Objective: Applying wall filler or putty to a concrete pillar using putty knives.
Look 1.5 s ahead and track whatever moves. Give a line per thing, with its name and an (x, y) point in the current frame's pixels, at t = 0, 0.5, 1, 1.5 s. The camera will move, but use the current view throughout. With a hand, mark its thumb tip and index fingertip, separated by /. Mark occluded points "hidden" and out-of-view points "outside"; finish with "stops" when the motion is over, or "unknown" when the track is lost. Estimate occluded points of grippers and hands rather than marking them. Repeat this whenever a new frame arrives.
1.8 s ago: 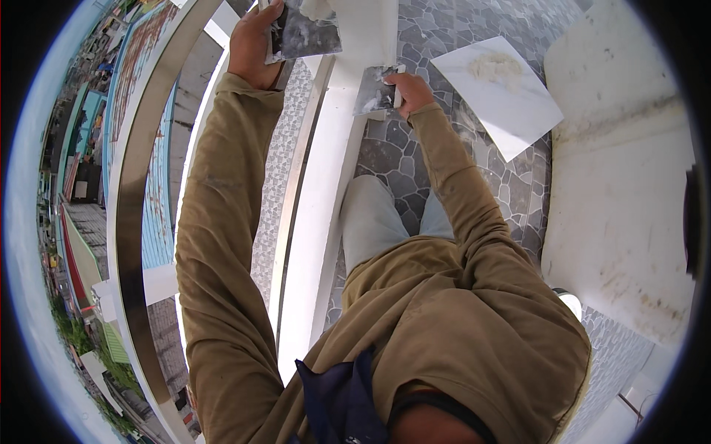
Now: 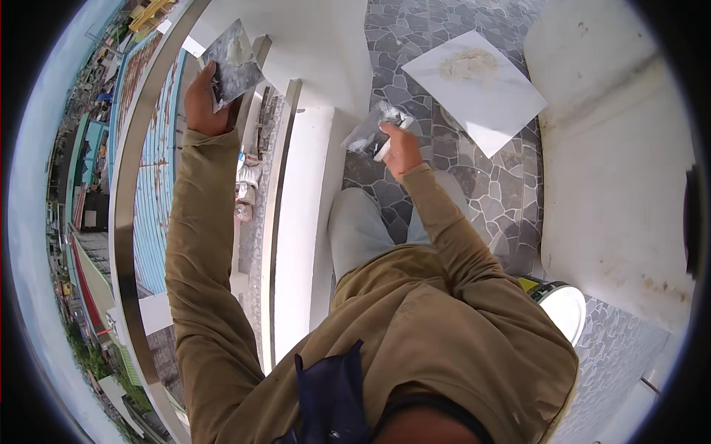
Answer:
metal putty knife with white grip: (377, 130) (343, 134) (345, 109) (334, 92)
left hand: (228, 80)/(216, 54) (210, 70)/(221, 64) (208, 72)/(214, 65) (220, 78)/(216, 64)
right hand: (384, 120)/(382, 118) (348, 131)/(346, 133) (342, 107)/(341, 110) (320, 95)/(318, 97)

